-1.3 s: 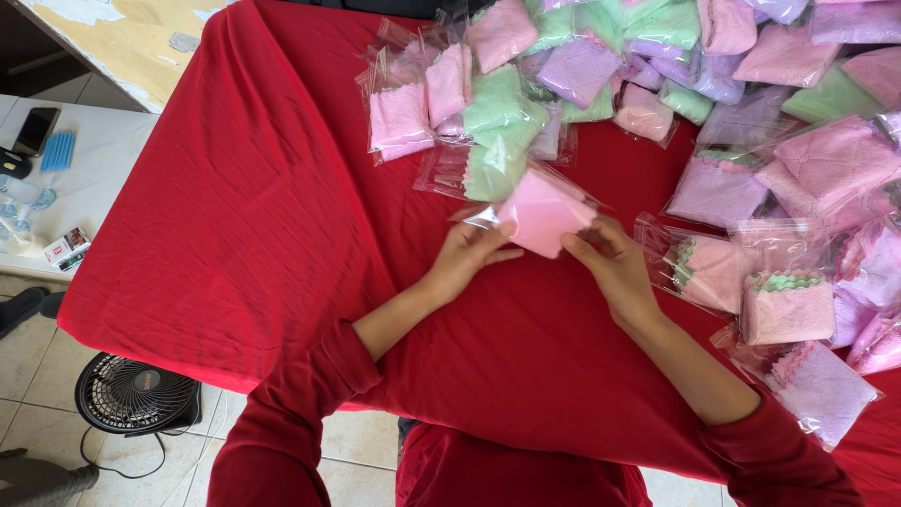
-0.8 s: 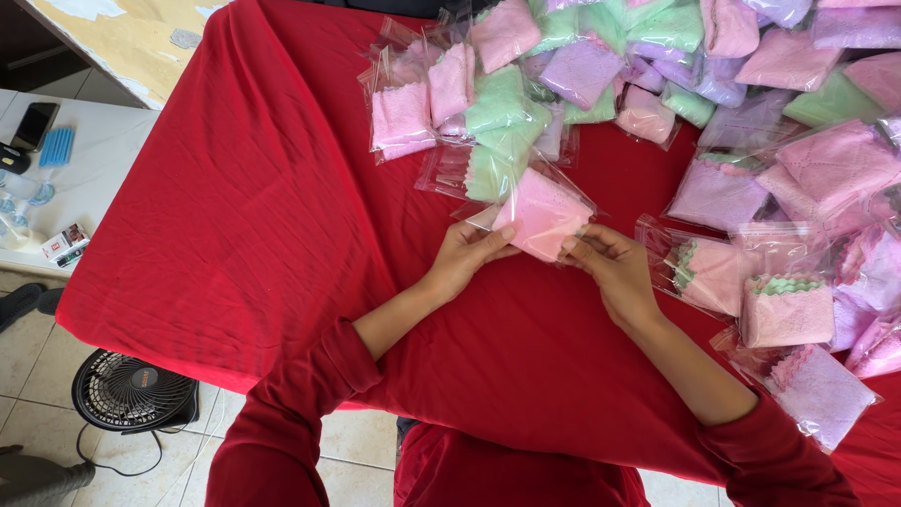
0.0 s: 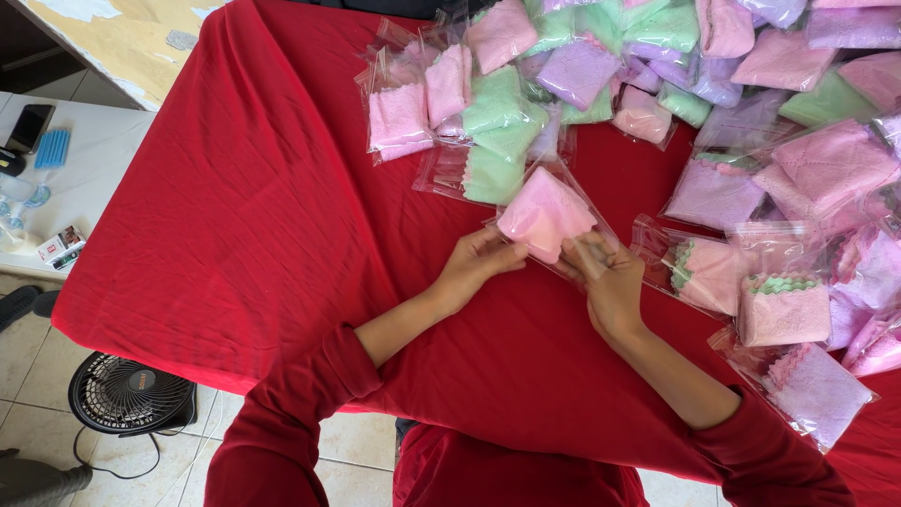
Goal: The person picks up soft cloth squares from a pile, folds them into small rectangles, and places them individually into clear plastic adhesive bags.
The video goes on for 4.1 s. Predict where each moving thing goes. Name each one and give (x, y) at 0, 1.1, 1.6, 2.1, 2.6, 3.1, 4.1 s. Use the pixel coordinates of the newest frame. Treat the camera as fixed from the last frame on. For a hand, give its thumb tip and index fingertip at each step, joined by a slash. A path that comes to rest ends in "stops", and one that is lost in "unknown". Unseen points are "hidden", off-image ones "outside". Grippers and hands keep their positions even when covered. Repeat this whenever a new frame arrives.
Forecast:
pink cloth in clear plastic bag: (546, 215) (549, 225) (530, 211) (542, 224) (558, 234) (533, 235) (540, 274)
left hand: (526, 249)/(527, 226) (526, 255)/(519, 213) (501, 226)/(501, 206) (528, 259)/(523, 218) (533, 286)/(543, 227) (500, 224)/(500, 207) (509, 233)/(516, 229)
right hand: (567, 242)/(573, 239) (567, 241)/(575, 239) (611, 224)/(607, 216) (578, 236)/(577, 210) (603, 229)/(600, 219) (569, 245)/(562, 207) (568, 248)/(564, 252)

